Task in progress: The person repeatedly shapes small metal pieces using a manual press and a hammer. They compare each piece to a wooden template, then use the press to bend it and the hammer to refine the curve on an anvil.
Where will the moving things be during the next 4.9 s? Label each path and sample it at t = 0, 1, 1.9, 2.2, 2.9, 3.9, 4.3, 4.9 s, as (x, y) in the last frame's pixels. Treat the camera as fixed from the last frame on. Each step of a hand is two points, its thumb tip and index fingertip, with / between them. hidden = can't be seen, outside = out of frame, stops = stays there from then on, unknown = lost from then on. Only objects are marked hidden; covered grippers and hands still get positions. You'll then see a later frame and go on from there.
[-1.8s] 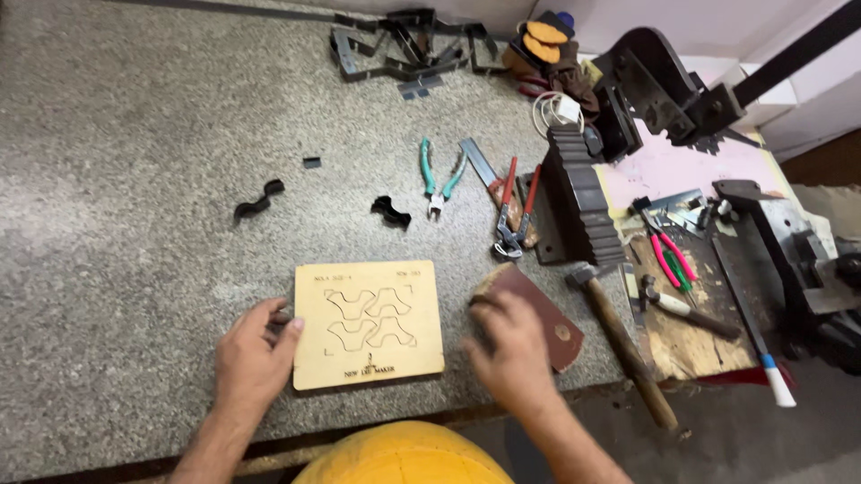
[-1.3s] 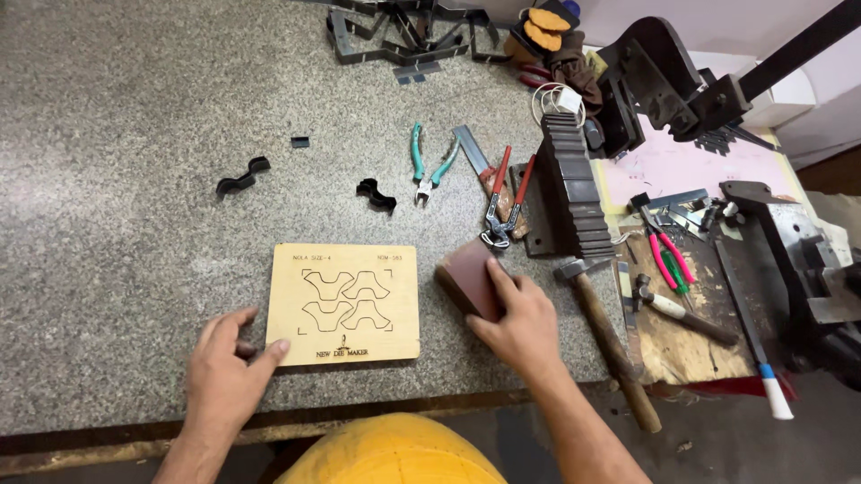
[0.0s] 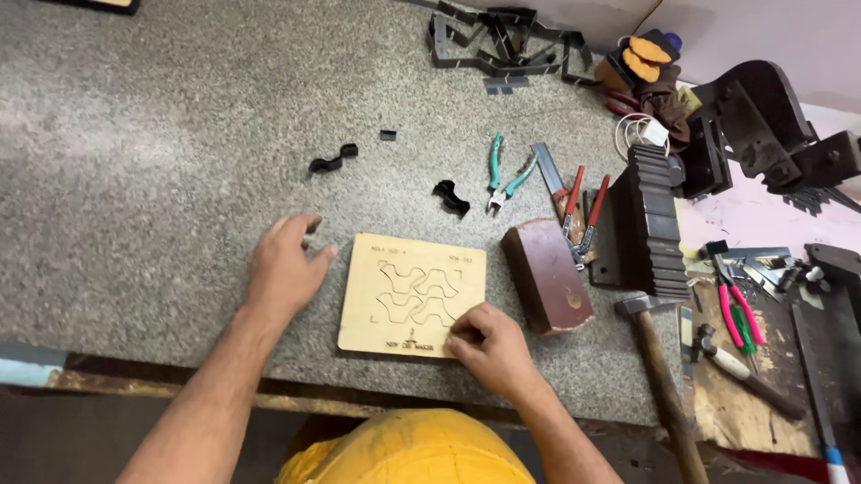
curved metal strip: hidden hidden hidden (326, 180) (339, 198) (390, 301) (390, 294) (393, 291)
left hand: (332, 252)/(315, 221) (317, 184)/(306, 162) (318, 193)/(296, 181) (314, 183)/(302, 181) (316, 207)/(307, 185) (367, 300)/(363, 297) (367, 298)/(363, 293) (371, 294)/(367, 289)
right hand: (451, 343)/(458, 334) (381, 447)/(362, 404) (420, 375)/(417, 351) (448, 333)/(449, 330) (454, 317)/(455, 316) (411, 305)/(418, 295) (412, 299)/(417, 286) (416, 297)/(419, 283)

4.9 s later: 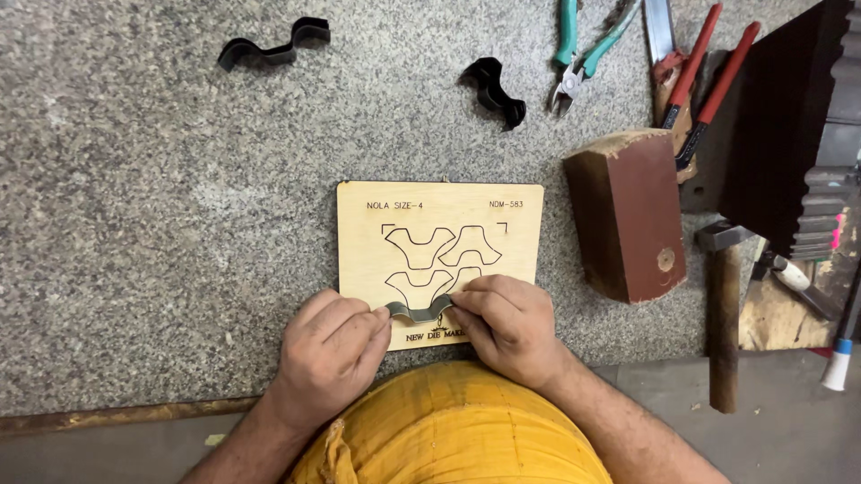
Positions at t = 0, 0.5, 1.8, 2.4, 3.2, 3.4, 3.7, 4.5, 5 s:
curved metal strip: (420, 312) (420, 315) (427, 348) (742, 423) outside outside outside stops
left hand: (388, 319)/(382, 321) (388, 320)/(382, 320) (392, 351)/(387, 351) (708, 443)/(736, 432) outside outside outside stops
right hand: (451, 310)/(458, 299) (450, 311)/(457, 300) (460, 344)/(470, 335) (751, 415)/(769, 415) (850, 448)/outside (841, 455)/(849, 474) outside outside (844, 473)/(836, 478)

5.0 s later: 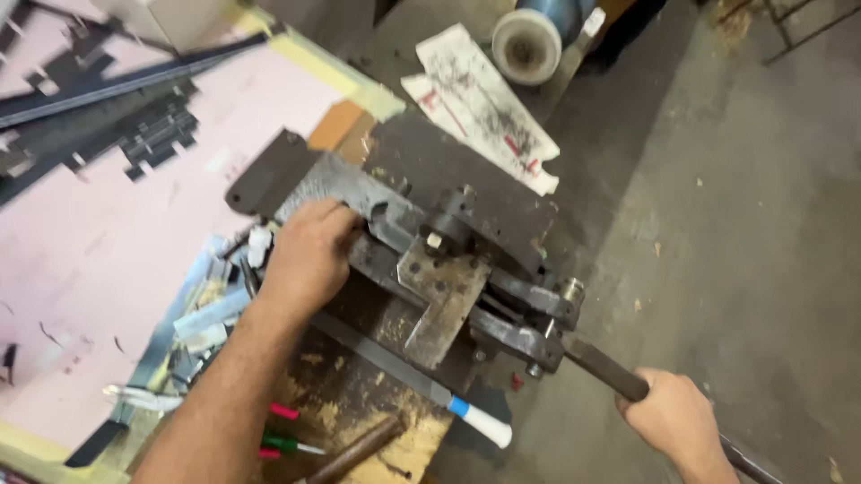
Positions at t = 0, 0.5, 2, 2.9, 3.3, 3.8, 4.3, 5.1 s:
curved metal strip: (371, 215) (360, 230) (358, 234) (283, 451) outside outside outside outside
metal lever of bending press: (669, 409) (686, 419) (663, 408) (633, 394) outside hidden hidden hidden
left hand: (356, 233)/(362, 222) (354, 241)/(351, 234) (365, 245)/(352, 222) (280, 465)/(272, 444) outside outside outside outside
right hand: (623, 395)/(632, 394) (640, 413)/(657, 408) (621, 401)/(626, 386) (564, 350)/(575, 327) outside outside outside outside

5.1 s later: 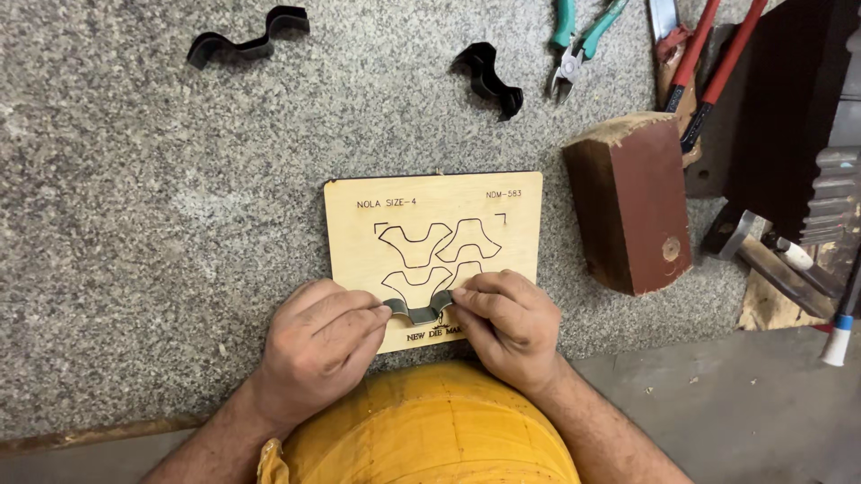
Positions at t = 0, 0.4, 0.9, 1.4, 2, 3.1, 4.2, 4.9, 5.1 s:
curved metal strip: (421, 313) (422, 312) (421, 311) (428, 330) (606, 443) outside outside outside outside
left hand: (386, 318)/(383, 313) (384, 317)/(384, 311) (386, 317)/(385, 313) (387, 334)/(385, 332) (594, 479)/(611, 453) outside outside outside outside
right hand: (454, 305)/(459, 296) (457, 302)/(460, 294) (454, 304)/(459, 296) (460, 323)/(469, 312) (618, 414)/(632, 406) (821, 399)/(823, 413) (849, 431)/(848, 442) (820, 432)/(815, 440) (820, 444)/(818, 455)

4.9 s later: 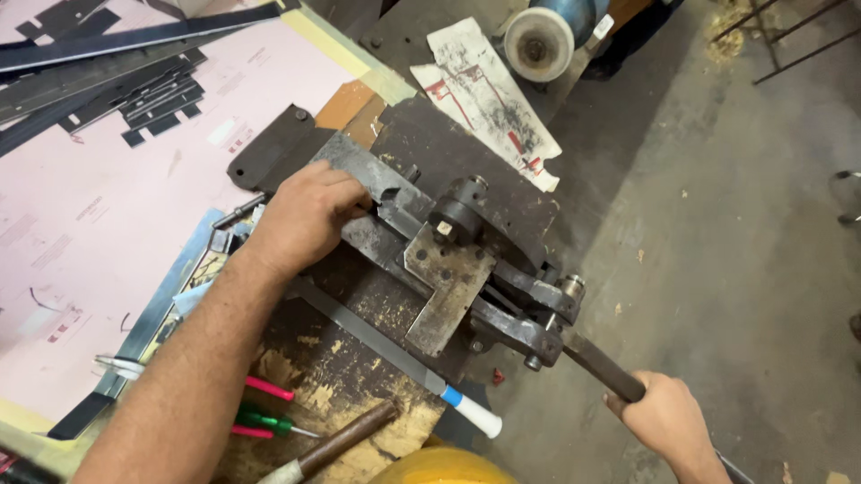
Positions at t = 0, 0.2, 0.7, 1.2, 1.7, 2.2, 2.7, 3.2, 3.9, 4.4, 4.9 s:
curved metal strip: (381, 200) (382, 208) (382, 214) (378, 216) (320, 384) outside outside outside outside outside outside
metal lever of bending press: (658, 407) (671, 417) (679, 425) (657, 419) (641, 435) (631, 433) stops
left hand: (358, 213)/(361, 207) (362, 216)/(358, 200) (363, 210)/(361, 198) (361, 209)/(361, 197) (384, 275)/(379, 263) outside outside outside outside outside outside
right hand: (609, 398)/(624, 397) (622, 408)/(640, 408) (622, 412)/(640, 409) (605, 408)/(622, 408) (589, 409)/(618, 384) outside outside outside outside outside outside

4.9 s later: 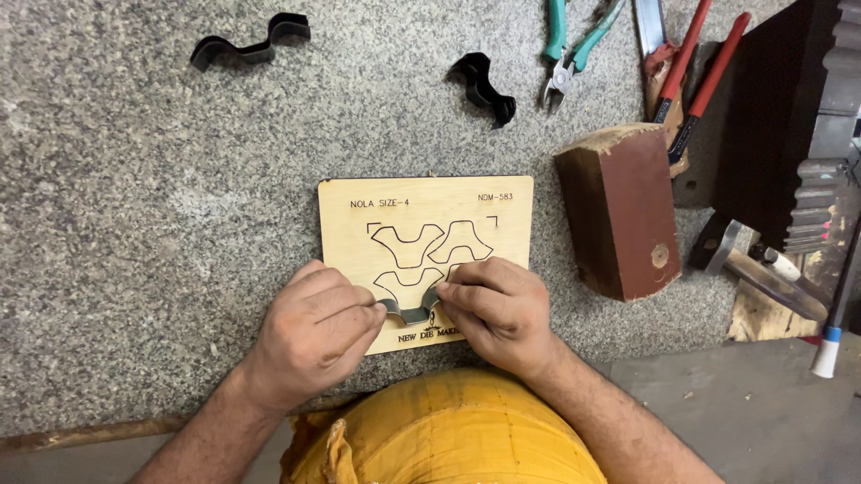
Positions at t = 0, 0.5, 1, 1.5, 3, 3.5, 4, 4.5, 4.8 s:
curved metal strip: (413, 313) (413, 313) (412, 315) (475, 356) (793, 253) (791, 249) stops
large wooden-handled hammer: (764, 280) (764, 280) (764, 280) (764, 280) (767, 363) (775, 369) (788, 374) (791, 382) (798, 384)
left hand: (385, 313)/(380, 319) (385, 312)/(378, 320) (384, 314)/(379, 319) (462, 375)/(478, 334) (791, 268)/(816, 240) (785, 264)/(819, 236) (784, 262)/(816, 238) (782, 260)/(819, 234) (783, 260)/(822, 232)
right hand: (440, 301)/(442, 291) (443, 302)/(444, 292) (442, 303)/(444, 289) (501, 355)/(502, 342) (764, 455)/(785, 401) (762, 461)/(831, 427) (780, 466)/(849, 431) (781, 468)/(855, 435) (787, 471)/outside

